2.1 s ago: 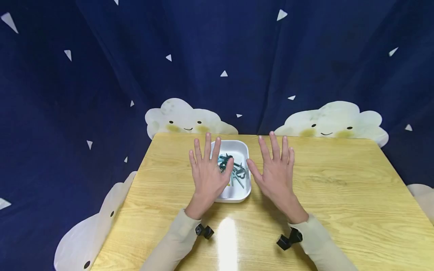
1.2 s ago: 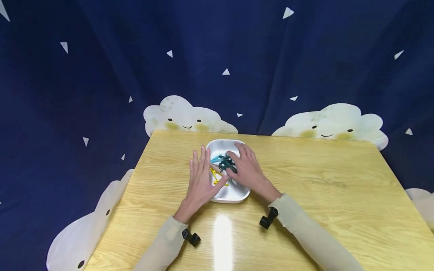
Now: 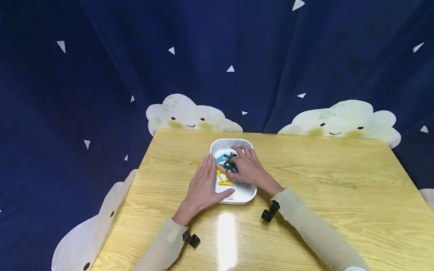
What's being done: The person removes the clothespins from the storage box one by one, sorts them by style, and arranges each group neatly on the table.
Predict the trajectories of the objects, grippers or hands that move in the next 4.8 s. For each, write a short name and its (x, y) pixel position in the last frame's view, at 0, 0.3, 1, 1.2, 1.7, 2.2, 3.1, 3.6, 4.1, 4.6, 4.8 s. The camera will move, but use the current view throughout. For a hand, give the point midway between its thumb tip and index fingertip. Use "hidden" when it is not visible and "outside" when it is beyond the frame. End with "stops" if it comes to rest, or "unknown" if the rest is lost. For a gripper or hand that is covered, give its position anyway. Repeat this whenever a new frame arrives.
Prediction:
dark green clover-shaped clip: (229, 167) (229, 166) (228, 166) (228, 165) (229, 164) (229, 163) (238, 155) (255, 147) (266, 146) (266, 151) (266, 151)
right hand: (231, 168) (231, 168) (231, 169) (230, 168) (231, 167) (231, 165) (241, 158) (256, 151) (267, 149) (268, 154) (268, 155)

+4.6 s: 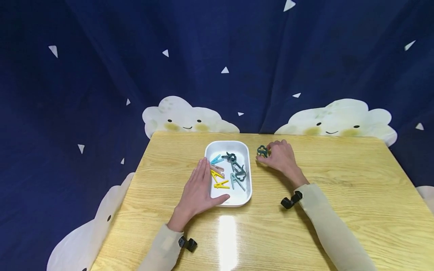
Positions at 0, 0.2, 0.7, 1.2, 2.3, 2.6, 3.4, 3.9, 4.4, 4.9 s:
right hand: (264, 154) (265, 155) (265, 156) (265, 154) (259, 147) (251, 147) (234, 156) (235, 159) (232, 164) (229, 162)

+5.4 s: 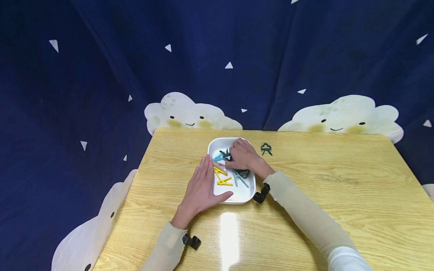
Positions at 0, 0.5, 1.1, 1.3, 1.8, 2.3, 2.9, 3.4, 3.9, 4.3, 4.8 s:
dark green clover-shaped clip: (226, 156) (224, 157) (222, 157) (223, 157) (222, 157) (220, 156) (227, 154) (239, 153) (265, 146) (276, 145) (281, 148)
right hand: (232, 160) (230, 162) (228, 161) (228, 162) (228, 162) (224, 156) (231, 155) (242, 154) (266, 147) (279, 145) (283, 148)

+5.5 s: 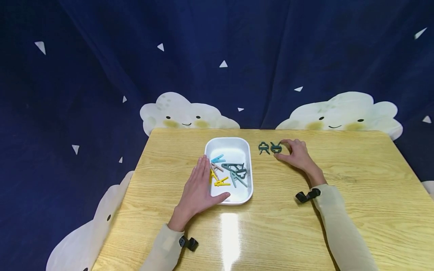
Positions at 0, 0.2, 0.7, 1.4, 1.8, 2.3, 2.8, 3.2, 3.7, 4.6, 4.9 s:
dark green clover-shaped clip: (241, 172) (241, 172) (241, 172) (241, 172) (241, 172) (241, 172) (235, 172) (229, 171) (223, 171) (227, 172) (225, 178)
right hand: (280, 149) (280, 149) (280, 149) (281, 152) (267, 155) (240, 170) (242, 174) (242, 177) (228, 177) (230, 173) (231, 171)

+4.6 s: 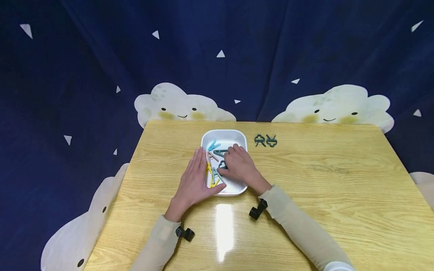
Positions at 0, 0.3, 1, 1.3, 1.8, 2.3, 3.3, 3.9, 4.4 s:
dark green clover-shaped clip: (223, 165) (222, 170) (224, 167) (224, 166) (224, 167) (224, 167) (223, 165) (226, 157) (244, 149)
right hand: (226, 166) (227, 164) (226, 170) (227, 170) (228, 171) (228, 170) (227, 168) (230, 162) (247, 153)

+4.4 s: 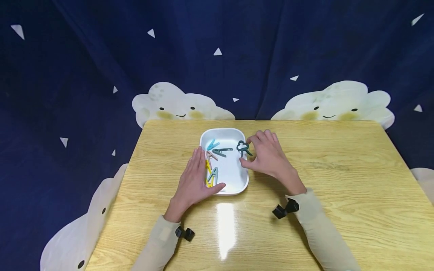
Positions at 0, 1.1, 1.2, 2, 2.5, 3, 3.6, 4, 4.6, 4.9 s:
dark green clover-shaped clip: (243, 148) (275, 139) (276, 138) (283, 143) (284, 140) stops
right hand: (246, 152) (277, 143) (279, 142) (286, 144) (285, 142) (285, 141) (285, 139) (273, 139) (242, 151) (231, 159)

